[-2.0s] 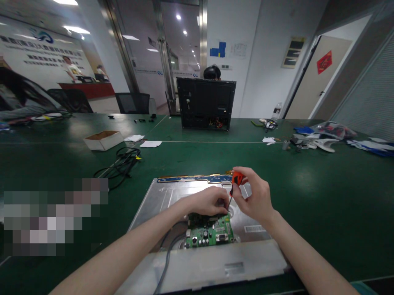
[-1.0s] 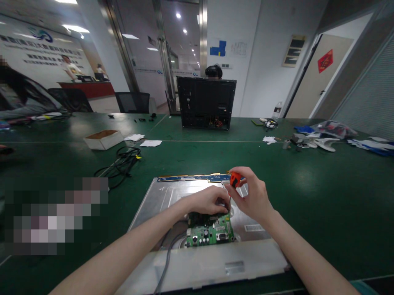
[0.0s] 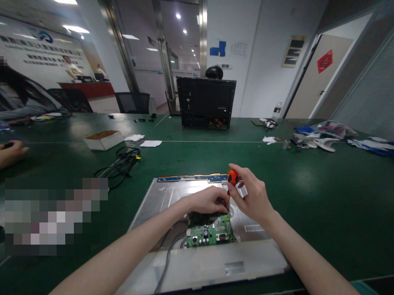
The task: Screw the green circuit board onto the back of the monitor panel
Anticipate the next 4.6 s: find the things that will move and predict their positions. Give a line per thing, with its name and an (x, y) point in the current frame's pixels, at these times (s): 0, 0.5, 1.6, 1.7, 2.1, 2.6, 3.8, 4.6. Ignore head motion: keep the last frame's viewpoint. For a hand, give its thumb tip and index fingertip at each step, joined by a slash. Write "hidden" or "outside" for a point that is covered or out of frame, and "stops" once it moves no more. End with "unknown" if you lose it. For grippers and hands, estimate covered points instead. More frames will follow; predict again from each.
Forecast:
orange and black screwdriver: (231, 182) (233, 181) (233, 184) (234, 184) (238, 184) (237, 184) (241, 181) (241, 181)
left hand: (226, 213)/(229, 211) (226, 213)/(229, 211) (226, 213)/(228, 213) (226, 213)/(228, 213) (226, 213)/(228, 212) (225, 211)/(226, 212) (201, 225)/(209, 230) (230, 242)/(236, 245)
right hand: (232, 185)/(229, 168) (233, 185)/(230, 165) (228, 186)/(232, 170) (228, 185)/(232, 170) (232, 184)/(237, 169) (231, 186)/(235, 170) (234, 181)/(239, 167) (235, 182)/(239, 167)

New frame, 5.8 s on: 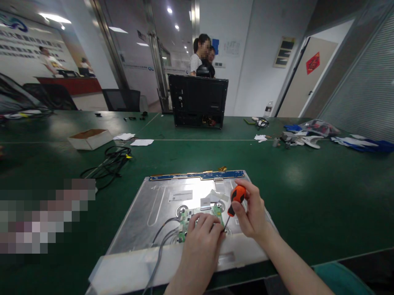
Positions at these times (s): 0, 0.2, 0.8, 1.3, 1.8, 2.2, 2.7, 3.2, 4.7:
orange and black screwdriver: (236, 201) (233, 203) (233, 206) (234, 206) (232, 207) (232, 208) (227, 207) (232, 208) (228, 206)
left hand: (221, 229)/(225, 232) (221, 230)/(225, 232) (220, 231)/(226, 234) (222, 249)/(228, 242) (222, 257)/(225, 241) (219, 257)/(224, 239) (220, 257)/(224, 239) (221, 257)/(224, 238) (221, 257)/(224, 236)
right hand: (235, 203)/(235, 183) (234, 208)/(232, 186) (232, 211)/(230, 190) (228, 208)/(231, 189) (225, 206)/(227, 191) (224, 206)/(228, 191) (230, 211)/(226, 190) (230, 208)/(228, 193) (231, 213)/(225, 192)

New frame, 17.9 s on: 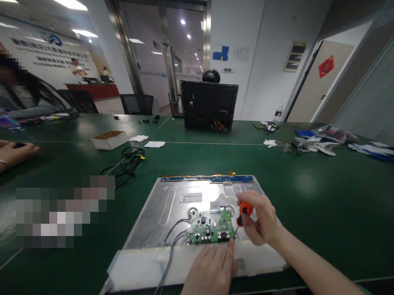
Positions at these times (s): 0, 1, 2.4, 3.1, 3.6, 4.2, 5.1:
right hand: (246, 216)/(236, 199) (240, 211)/(237, 201) (249, 216)/(237, 200) (248, 218)/(236, 201) (238, 212)/(236, 201) (246, 217)/(235, 201) (248, 216)/(235, 202)

